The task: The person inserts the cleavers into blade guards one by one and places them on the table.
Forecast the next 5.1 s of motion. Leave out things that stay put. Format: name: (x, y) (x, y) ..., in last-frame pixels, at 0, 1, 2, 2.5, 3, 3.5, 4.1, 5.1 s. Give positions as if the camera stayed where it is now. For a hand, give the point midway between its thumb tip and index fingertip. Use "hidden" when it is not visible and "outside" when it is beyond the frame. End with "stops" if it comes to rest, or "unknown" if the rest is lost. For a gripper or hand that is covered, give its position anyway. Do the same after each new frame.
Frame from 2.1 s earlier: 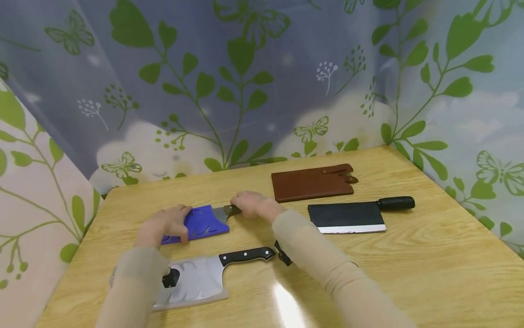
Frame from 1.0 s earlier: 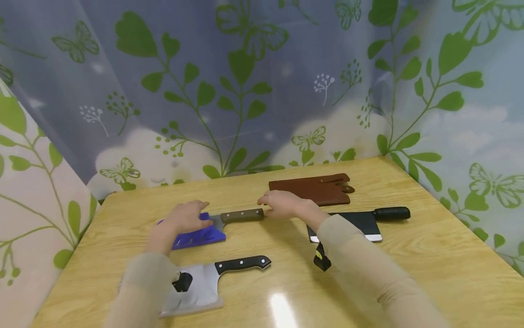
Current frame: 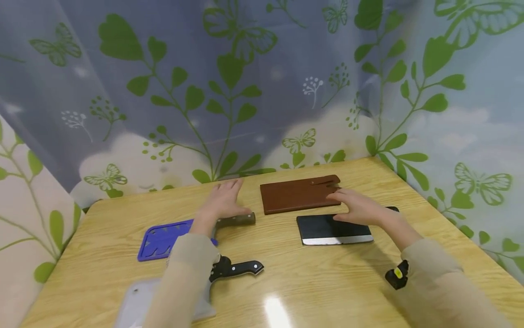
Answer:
brown leather blade sheath: (300, 194) (303, 195) (304, 194) (298, 195) (289, 192) (276, 188) (249, 198) (233, 223)
black-bladed cleaver with black handle: (339, 229) (345, 228) (346, 228) (345, 230) (353, 231) (360, 220) (344, 215) (320, 215)
left hand: (249, 192) (276, 195) (283, 200) (279, 199) (271, 194) (254, 191) (226, 203) (206, 228)
right hand: (327, 206) (364, 215) (362, 214) (359, 214) (370, 218) (380, 211) (366, 206) (345, 205)

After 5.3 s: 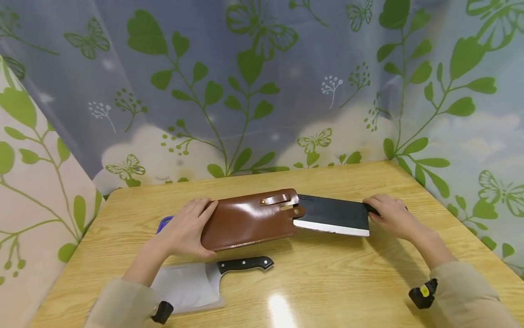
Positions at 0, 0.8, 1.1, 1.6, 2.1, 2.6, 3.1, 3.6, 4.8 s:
brown leather blade sheath: (248, 220) (259, 223) (256, 220) (253, 221) (248, 221) (250, 223) (250, 225) (257, 220) (262, 222)
black-bladed cleaver with black handle: (339, 215) (337, 218) (334, 222) (335, 219) (341, 215) (342, 216) (340, 213) (331, 216) (322, 214)
left hand: (219, 223) (229, 225) (228, 224) (225, 224) (219, 225) (222, 226) (222, 227) (228, 224) (231, 226)
right hand: (360, 206) (357, 207) (352, 208) (352, 205) (360, 202) (361, 204) (360, 203) (350, 204) (332, 200)

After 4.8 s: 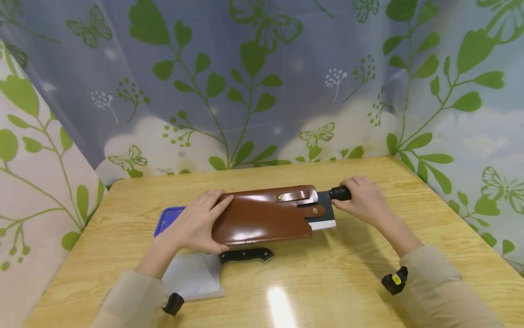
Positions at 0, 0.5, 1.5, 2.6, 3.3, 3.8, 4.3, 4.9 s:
brown leather blade sheath: (263, 215) (265, 217) (288, 214) (295, 216) (306, 214) (306, 214) (309, 214) (326, 214)
black-bladed cleaver with black handle: (323, 209) (324, 208) (338, 207) (349, 205) (360, 204) (361, 200) (364, 204) (377, 207)
left hand: (233, 218) (233, 219) (257, 215) (264, 216) (273, 214) (272, 213) (277, 213) (295, 212)
right hand: (333, 195) (330, 199) (341, 198) (346, 200) (356, 199) (360, 197) (361, 201) (371, 205)

